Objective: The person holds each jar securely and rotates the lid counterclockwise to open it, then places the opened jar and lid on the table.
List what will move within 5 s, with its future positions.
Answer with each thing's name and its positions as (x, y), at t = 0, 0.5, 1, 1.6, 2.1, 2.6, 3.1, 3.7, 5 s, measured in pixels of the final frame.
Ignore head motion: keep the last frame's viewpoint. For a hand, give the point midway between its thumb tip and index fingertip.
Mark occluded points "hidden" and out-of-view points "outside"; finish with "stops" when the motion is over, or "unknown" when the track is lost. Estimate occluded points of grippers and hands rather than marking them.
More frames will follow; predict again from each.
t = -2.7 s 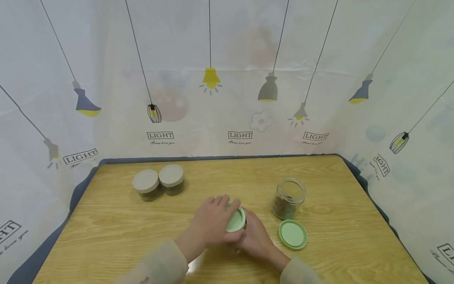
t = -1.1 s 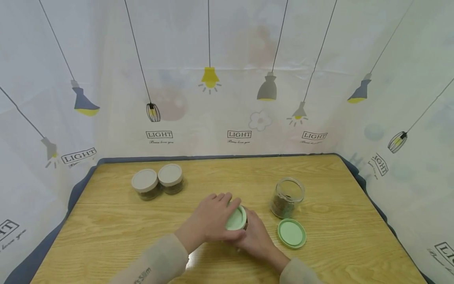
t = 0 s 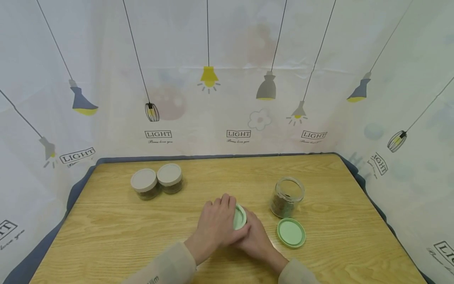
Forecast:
left hand: (239, 209) (240, 209) (247, 212) (246, 218) (245, 213) stops

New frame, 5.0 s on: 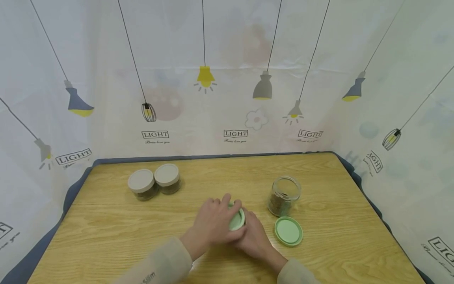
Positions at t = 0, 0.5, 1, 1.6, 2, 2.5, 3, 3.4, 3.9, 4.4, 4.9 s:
light green jar lid: (233, 217) (233, 215) (231, 208) (229, 206) (226, 203) (217, 205) (217, 220) (221, 236) (232, 238) (242, 238) (249, 240)
small glass jar of dark beans: (234, 227) (233, 227) (234, 226) (233, 226) (236, 222) (241, 214) (245, 204) (245, 199) stops
left hand: (242, 211) (241, 207) (240, 202) (239, 199) (234, 196) (226, 196) (226, 212) (231, 227) (239, 230) (247, 232) (250, 232)
right hand: (230, 216) (228, 217) (223, 219) (224, 217) (226, 215) (234, 210) (240, 199) (241, 195) stops

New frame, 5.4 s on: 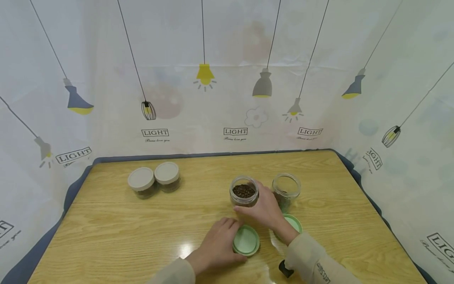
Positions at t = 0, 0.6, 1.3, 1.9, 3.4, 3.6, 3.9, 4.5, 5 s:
small glass jar of dark beans: (244, 194) (243, 196) (240, 200) (237, 207) stops
left hand: (245, 235) (241, 235) (229, 231) (214, 227) (212, 225) (212, 225) (212, 225) (208, 221) (192, 208)
right hand: (241, 190) (240, 191) (238, 197) (235, 204) (234, 206) (235, 205) (237, 203) (239, 195) (227, 195)

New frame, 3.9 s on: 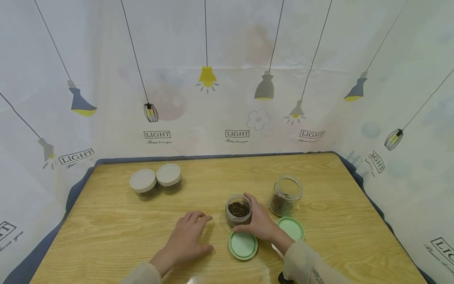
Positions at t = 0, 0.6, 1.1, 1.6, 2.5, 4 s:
left hand: (214, 227) (210, 223) (193, 210) (175, 181) (170, 175) (174, 176)
right hand: (239, 205) (240, 197) (228, 197) (224, 201) stops

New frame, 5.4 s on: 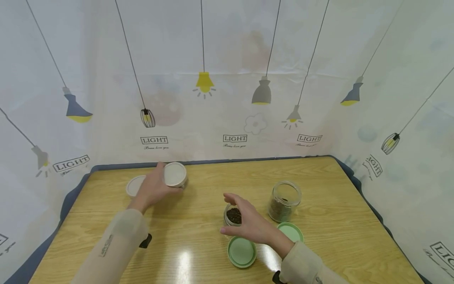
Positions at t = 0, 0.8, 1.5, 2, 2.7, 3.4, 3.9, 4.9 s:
glass jar with white lid: (175, 177) (183, 192) (190, 211) (197, 219) (201, 220) stops
left hand: (180, 177) (188, 189) (196, 207) (204, 215) (208, 215) (209, 217) (209, 222) (209, 215)
right hand: (223, 206) (223, 205) (221, 207) (209, 206) (197, 209) (196, 211) (195, 216) (197, 204)

